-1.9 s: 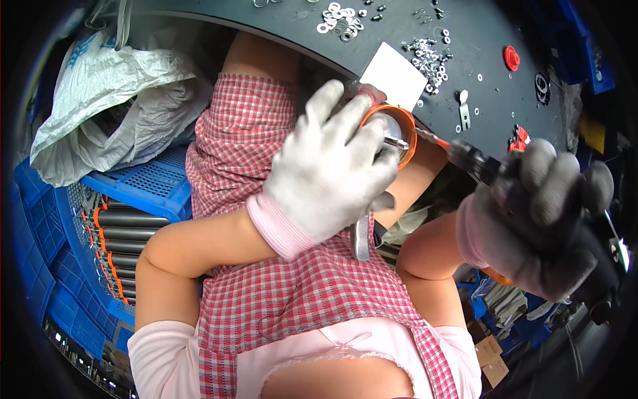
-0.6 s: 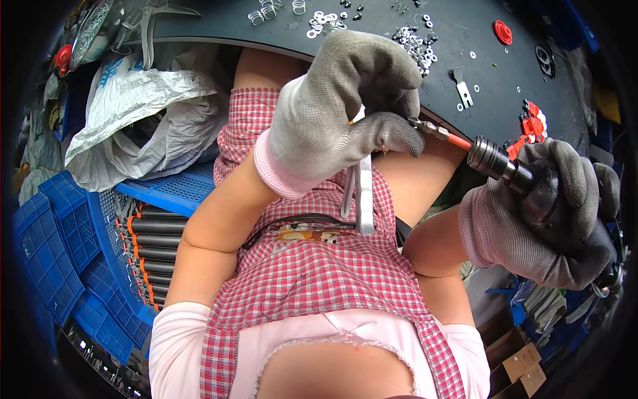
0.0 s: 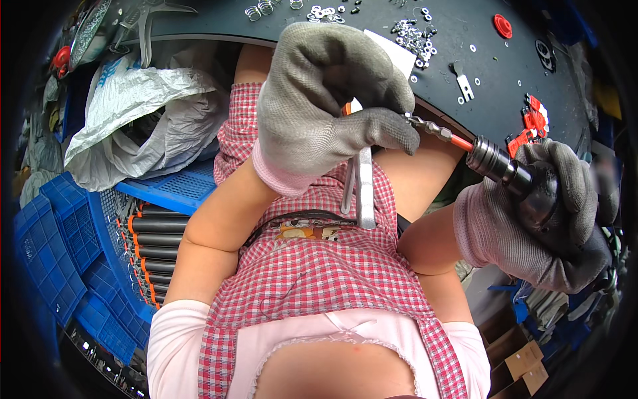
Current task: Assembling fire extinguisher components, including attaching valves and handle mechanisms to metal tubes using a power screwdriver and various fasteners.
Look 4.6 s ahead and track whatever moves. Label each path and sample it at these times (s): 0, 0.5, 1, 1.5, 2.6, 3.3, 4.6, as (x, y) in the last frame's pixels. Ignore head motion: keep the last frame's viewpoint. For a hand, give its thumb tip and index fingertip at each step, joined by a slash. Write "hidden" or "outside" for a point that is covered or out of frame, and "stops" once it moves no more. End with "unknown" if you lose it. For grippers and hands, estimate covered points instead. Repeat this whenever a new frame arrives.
black power screwdriver: (543, 199) (513, 174) (494, 121) (528, 78) (481, 81) stops
handle assembly with orange collar and rod: (363, 175) (363, 175) (375, 109) (375, 111) (375, 111) (375, 111) (365, 177)
red plastic piston disc: (502, 26) (502, 26) (502, 26) (502, 26) (506, 65) (381, 109) (380, 108)
left hand: (402, 152)/(386, 55) (409, 152)/(401, 63) (410, 153)/(386, 58) (356, 67)/(318, 32) (336, 53)/(332, 44) (383, 133)/(392, 81) (396, 142)/(391, 82)
right hand: (592, 260)/(590, 228) (564, 203)/(552, 123) (509, 108)/(475, 29) (503, 76)/(523, 73) (516, 84)/(500, 49) (376, 141)/(399, 89) (411, 140)/(402, 118)

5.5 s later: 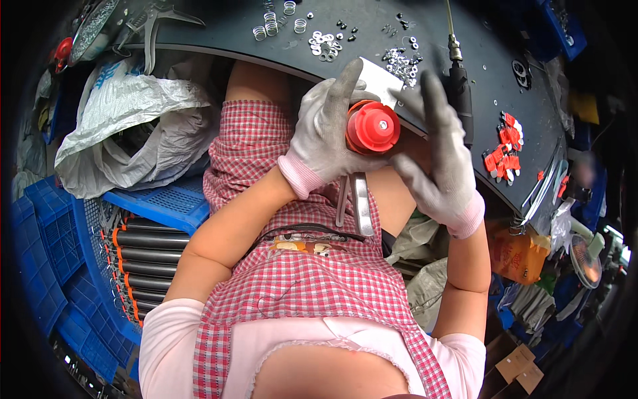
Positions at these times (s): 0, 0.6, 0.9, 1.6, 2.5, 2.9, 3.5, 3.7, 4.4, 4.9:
handle assembly with orange collar and rod: (359, 185) (486, 324) (446, 385) (599, 267) (354, 157) (359, 155) (307, 183) (286, 183) (277, 202) (375, 228)
red plastic piston disc: (376, 128) (507, 367) outside hidden hidden hidden (535, 139) (523, 124) (530, 188) hidden
shiny metal tube: hidden hidden hidden hidden hidden (385, 257) (522, 219) (546, 228) (557, 233) (496, 289)
left hand: (380, 162)/(357, 59) (259, 99)/(253, 72) (304, 183)/(301, 193) (363, 211)/(332, 229) (317, 196)/(319, 200) (324, 188)/(320, 196) (264, 214)/(254, 221) (242, 222)/(233, 224) (223, 228)/(217, 227) (326, 243)/(320, 214)
right hand: (405, 153)/(429, 76) (510, 345)/(528, 340) outside (575, 313)/(584, 313) (394, 260)/(400, 262) (390, 255)/(394, 261) (541, 206)/(539, 194) (555, 201)/(555, 194) (558, 230)/(556, 210) (455, 302)/(487, 222)

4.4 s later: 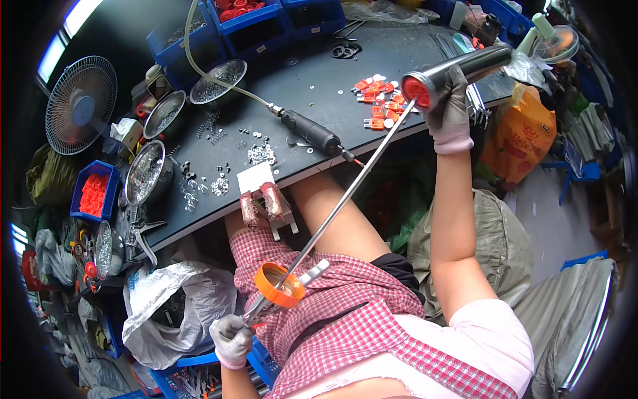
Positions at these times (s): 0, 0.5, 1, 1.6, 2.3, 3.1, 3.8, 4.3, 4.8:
handle assembly with orange collar and rod: (274, 293) (305, 250) (312, 254) (293, 240) (198, 332) (225, 317) (227, 284) (233, 275) (230, 270)
shiny metal tube: (461, 72) (409, 179) (423, 201) (416, 198) (130, 210) (304, 230) (347, 254) (348, 238) (349, 242)
orange end cap: hidden hidden hidden hidden hidden (370, 235) (436, 216) (433, 204) (439, 202)
left hand: (246, 328)/(245, 331) (276, 282)/(267, 270) (278, 273)/(282, 271) (272, 241)/(219, 208) (203, 311)/(172, 296) (243, 315)/(222, 284) (245, 297)/(244, 265) (249, 290)/(250, 259) (240, 288)/(249, 260)
right hand: (454, 70)/(437, 68) (378, 231)/(345, 163) (389, 260)/(358, 196) (336, 244)/(326, 225) (369, 211)/(372, 204) (369, 246)/(374, 209) (441, 231)/(420, 198) (436, 222)/(422, 185) (438, 221)/(431, 199)

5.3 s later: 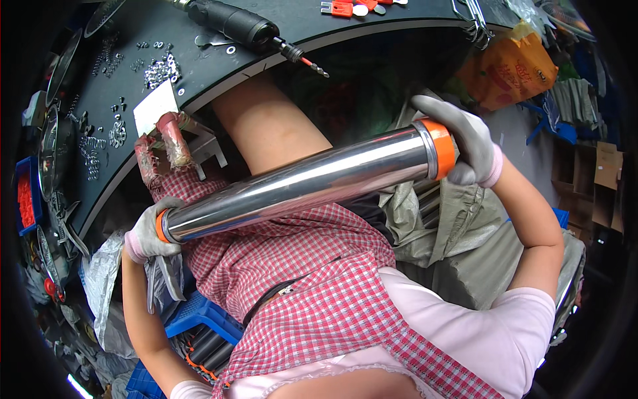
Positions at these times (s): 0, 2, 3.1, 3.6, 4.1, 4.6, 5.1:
handle assembly with orange collar and rod: (162, 229) (96, 342) (159, 339) (156, 356) stops
shiny metal tube: (299, 185) (87, 184) (189, 317) (175, 346) stops
orange end cap: (440, 149) outside (227, 283) (214, 327) hidden hidden hidden
bare metal trigger handle frame: hidden hidden hidden hidden (152, 315) (119, 255) (104, 256)
small dark metal push plate: hidden hidden hidden hidden (65, 146) (65, 146) (85, 113)
left hand: (179, 253)/(183, 207) (136, 375)/(121, 376) (178, 307)/(179, 325) (124, 273)/(120, 268) (150, 319)/(129, 327) (123, 280)/(116, 243) (97, 267)/(90, 244)
right hand: (435, 164)/(420, 117) (108, 45)/(80, 30) (185, 270)/(171, 271) (184, 261)/(174, 263) (169, 292)/(137, 279) (138, 241)/(141, 224) (97, 118)/(99, 104)

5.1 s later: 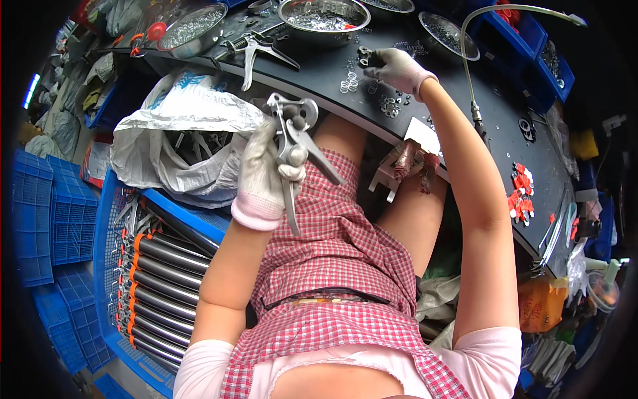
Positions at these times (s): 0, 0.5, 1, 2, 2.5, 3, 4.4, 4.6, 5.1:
bare metal trigger handle frame: (292, 128) (439, 134) (435, 157) (426, 159) (425, 158) (432, 151) (333, 110) (345, 109) (426, 139)
small dark metal push plate: (365, 52) (452, 161) (434, 177) (425, 177) hidden hidden hidden hidden hidden
orange-tipped release lever: hidden hidden hidden (509, 202) (418, 212) (425, 197) (342, 143) (351, 142) (420, 189)
left hand: (271, 120)/(297, 107) (441, 177)/(434, 151) (417, 186)/(424, 170) (420, 184)/(426, 174) (418, 186)/(422, 170) (419, 196)/(425, 165) (362, 161)/(332, 118) (366, 161)/(328, 104) (408, 189)/(424, 128)
right hand: (368, 69)/(373, 63) (451, 171)/(458, 160) (439, 195)/(437, 187) (508, 202)/(510, 197) (433, 211)/(423, 207) (439, 199)/(430, 190) (376, 50)/(376, 46) (381, 55)/(379, 49) (427, 168)/(436, 163)

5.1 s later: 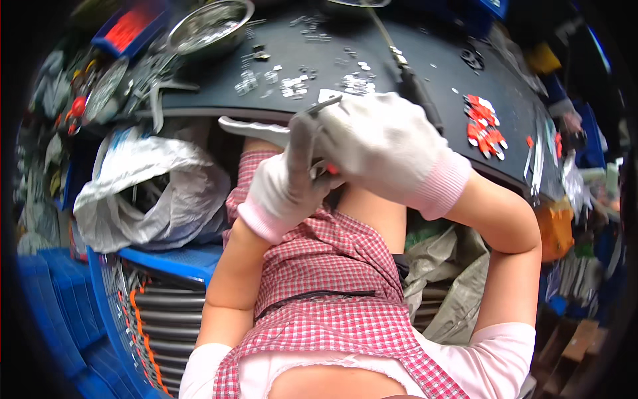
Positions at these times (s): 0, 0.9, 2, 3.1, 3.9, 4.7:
bare metal trigger handle frame: (317, 112) (333, 140) (264, 93) (267, 119) (289, 130) (401, 157)
orange-tipped release lever: (332, 170) (331, 174) (281, 114) (274, 140) (302, 163) hidden
long hooked steel rod: hidden (525, 147) (350, 156) (329, 181) (328, 180) hidden
left hand: (331, 170)/(289, 107) (336, 187)/(328, 138) (291, 125)/(265, 92) (276, 151)/(268, 115) (299, 173)/(295, 132) unknown
right hand: (330, 143)/(339, 134) (521, 160)/(511, 158) (419, 230)/(413, 210) (384, 241)/(378, 221) (349, 218)/(341, 192) outside

